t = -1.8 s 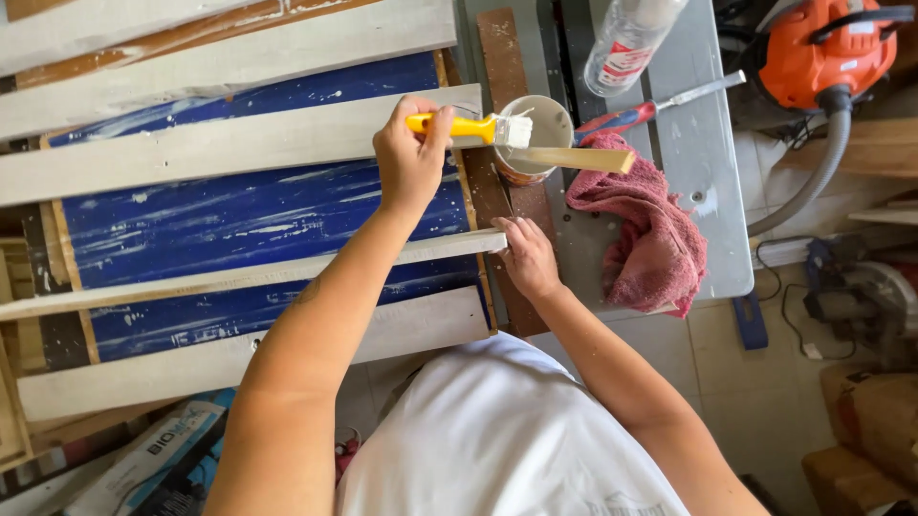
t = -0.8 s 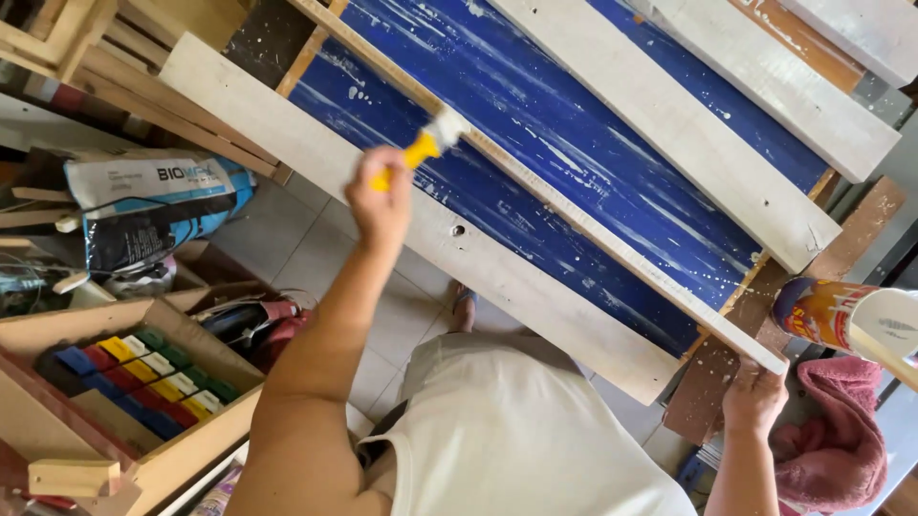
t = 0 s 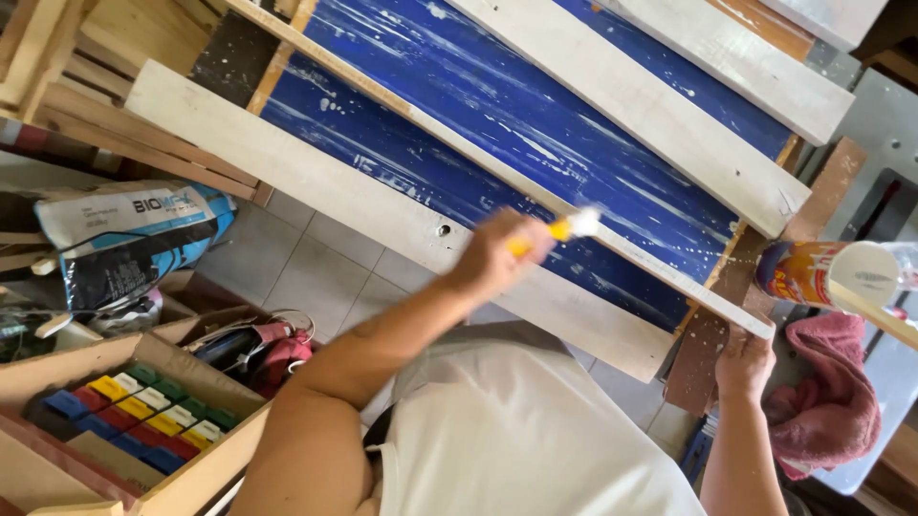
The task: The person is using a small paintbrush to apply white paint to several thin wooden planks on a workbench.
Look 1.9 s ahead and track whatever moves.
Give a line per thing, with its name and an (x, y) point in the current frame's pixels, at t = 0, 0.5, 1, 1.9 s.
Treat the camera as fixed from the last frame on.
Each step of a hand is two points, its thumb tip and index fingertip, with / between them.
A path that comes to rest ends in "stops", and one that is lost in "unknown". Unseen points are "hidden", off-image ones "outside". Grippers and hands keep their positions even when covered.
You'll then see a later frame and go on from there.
yellow-handled paintbrush: (556, 231) (360, 104) (254, 42) (305, 50)
left hand: (538, 240)/(537, 236) (360, 124)/(353, 116) (259, 44)/(253, 53) (286, 29)/(282, 44)

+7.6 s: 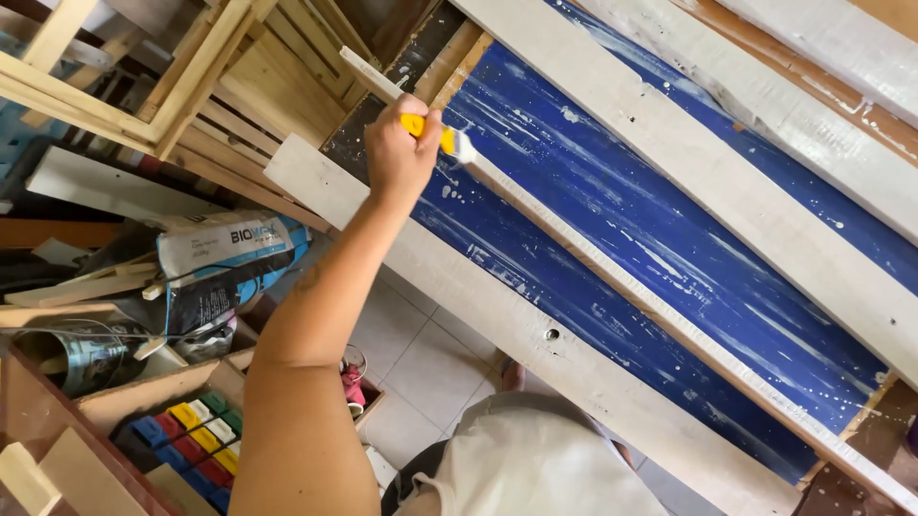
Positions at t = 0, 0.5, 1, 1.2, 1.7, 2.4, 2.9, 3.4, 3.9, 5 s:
yellow-handled paintbrush: (442, 138) (341, 72) (421, 147) (432, 137) (749, 340) (908, 407) (883, 486) (667, 329) (723, 407) (425, 147)
white-painted wooden plank: hidden hidden (590, 256) (564, 244) (549, 233) (586, 263) (586, 264) (592, 276) (585, 279) (601, 253)
left hand: (453, 118)/(444, 124) (334, 53)/(325, 58) (408, 136)/(398, 134) (422, 144)/(415, 146) (739, 342)/(738, 333) (913, 407)/(899, 409) (886, 501)/(883, 511) (661, 313)/(653, 319) (716, 414)/(711, 414) (416, 143)/(413, 142)

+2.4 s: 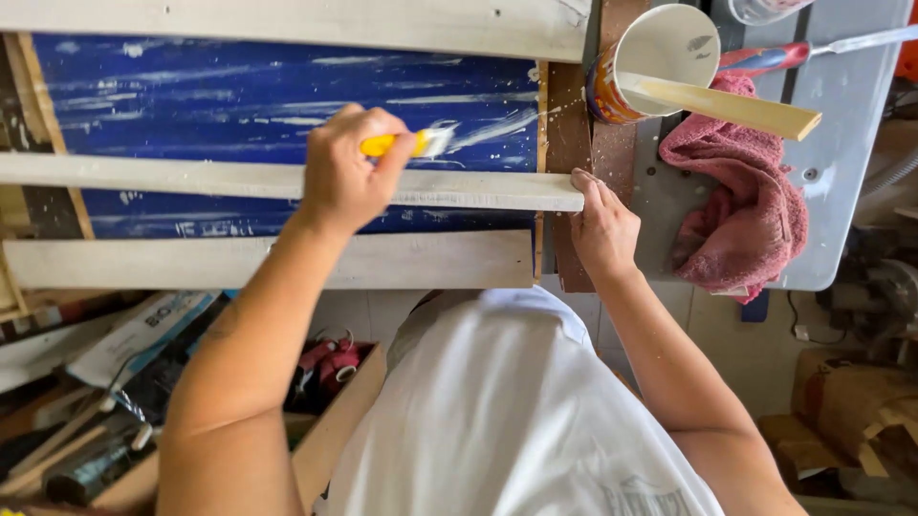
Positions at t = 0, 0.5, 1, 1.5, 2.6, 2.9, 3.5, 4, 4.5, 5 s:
yellow-handled paintbrush: (410, 143) (419, 233) (211, 227) (265, 263) outside (27, 209) (127, 185) (168, 163) (325, 208) (453, 179)
white-painted wooden plank: (265, 181) (269, 180) (297, 182) (294, 189) (274, 161) (293, 154) (288, 159) (286, 160) (291, 154) (291, 154)
left hand: (413, 139)/(405, 151) (438, 241)/(435, 252) (177, 223)/(181, 231) (265, 272)/(264, 275) outside (44, 210)/(36, 205) (135, 198)/(138, 190) (179, 187)/(182, 179) (338, 211)/(334, 216) (435, 177)/(435, 181)
right hand: (564, 202)/(573, 181) (566, 203)/(576, 183) (574, 205)/(575, 184) (576, 211)/(567, 192) (577, 204)/(560, 177) (588, 199)/(583, 175) (580, 195)/(578, 165) (557, 211)/(566, 175) (554, 230)/(580, 182) (570, 219)/(585, 183)

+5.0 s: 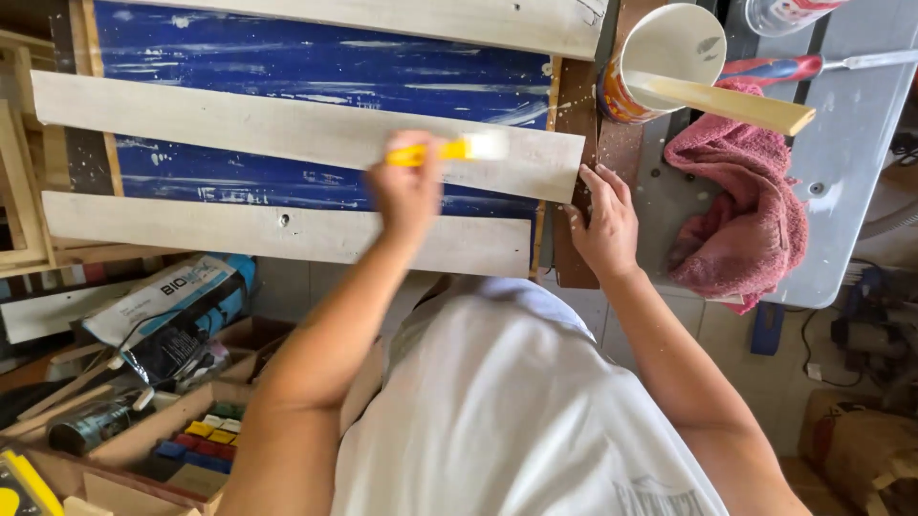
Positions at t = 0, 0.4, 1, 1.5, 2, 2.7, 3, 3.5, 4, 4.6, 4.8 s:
yellow-handled paintbrush: (449, 149) (478, 136) (469, 183) (145, 163) (118, 138) (193, 254) (203, 240) (176, 251) (186, 206) (389, 92) (644, 37)
white wooden plank with knot hole: (281, 232) (281, 232) (281, 232) (281, 232) (281, 232) (286, 234) (287, 230) (295, 230) (288, 199) (282, 194) (271, 198)
left hand: (432, 145)/(432, 149) (469, 128)/(468, 135) (457, 177)/(447, 176) (129, 163)/(131, 164) (118, 146)/(121, 146) (151, 285)/(188, 272) (163, 273)/(193, 255) (126, 281)/(158, 266) (125, 227)/(159, 220) (348, 88)/(357, 78) (640, 61)/(634, 35)
right hand: (567, 209)/(583, 173) (568, 207)/(584, 177) (571, 208)/(583, 176) (562, 213)/(584, 172) (554, 210)/(557, 181) (515, 279)/(521, 204) (542, 273)/(541, 205) (540, 281)/(541, 217) (532, 241)/(541, 252) (545, 213)/(541, 203) (547, 210)/(539, 197)

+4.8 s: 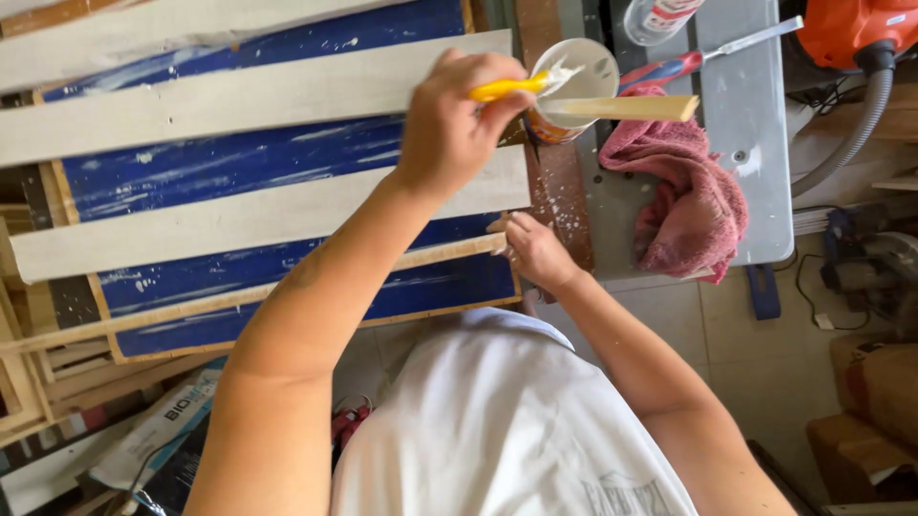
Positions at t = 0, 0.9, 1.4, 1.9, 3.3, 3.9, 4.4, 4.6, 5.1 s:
yellow-handled paintbrush: (524, 85) (488, 78) (375, 217) (376, 318) (295, 340) (260, 344) (266, 339) (225, 359) (254, 349)
white wooden plank with knot hole: (247, 297) (262, 295) (269, 295) (290, 296) (280, 293) (282, 292) (296, 287) stops
left hand: (525, 104)/(516, 84) (479, 62)/(467, 55) (338, 214)/(343, 218) (354, 320)/(355, 321) (316, 345)/(311, 347) (274, 344)/(265, 347) (249, 345)/(249, 350) (222, 360)/(227, 369) (219, 363)/(229, 369)
right hand: (505, 244)/(494, 233) (517, 246)/(485, 222) (507, 240)/(484, 229) (509, 246)/(486, 236) (494, 252)/(489, 235) (493, 249)/(484, 234) (491, 253)/(486, 233) stops

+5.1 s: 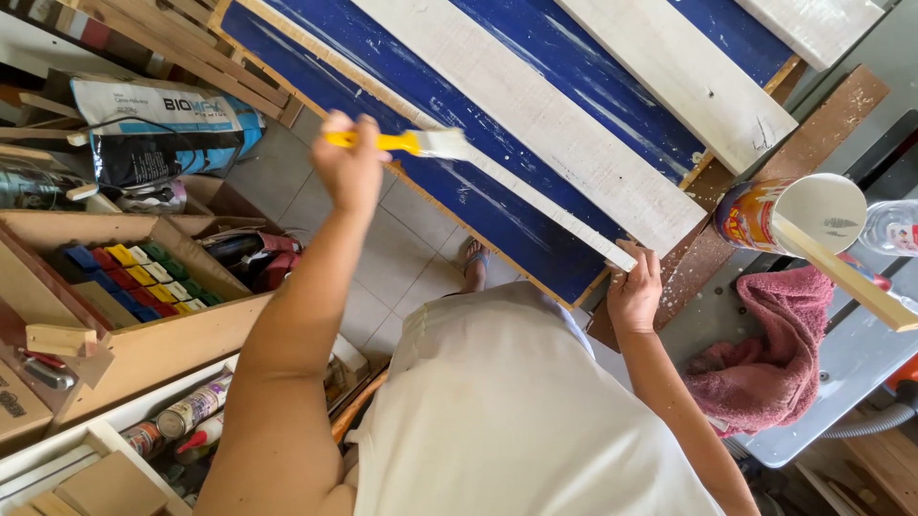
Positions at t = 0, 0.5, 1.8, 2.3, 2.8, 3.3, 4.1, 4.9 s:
yellow-handled paintbrush: (402, 142) (460, 200) (722, 175) (827, 206) (819, 178) (459, 160) (378, 140) (305, 114)
white wooden plank with knot hole: (423, 122) (423, 123) (401, 95) (453, 118) (433, 110) (397, 104) (405, 108) (408, 101)
left hand: (368, 123)/(369, 136) (457, 216)/(447, 202) (688, 177)/(696, 158) (820, 220)/(818, 213) (837, 151)/(808, 147) (423, 138)/(421, 141) (360, 139)/(360, 137) (291, 109)/(289, 123)
right hand: (609, 262)/(621, 244) (610, 261)/(622, 244) (621, 260)/(623, 241) (619, 261)/(625, 241) (623, 262)/(625, 240) (614, 258)/(621, 245) (605, 258)/(618, 246) (662, 310)/(649, 304)

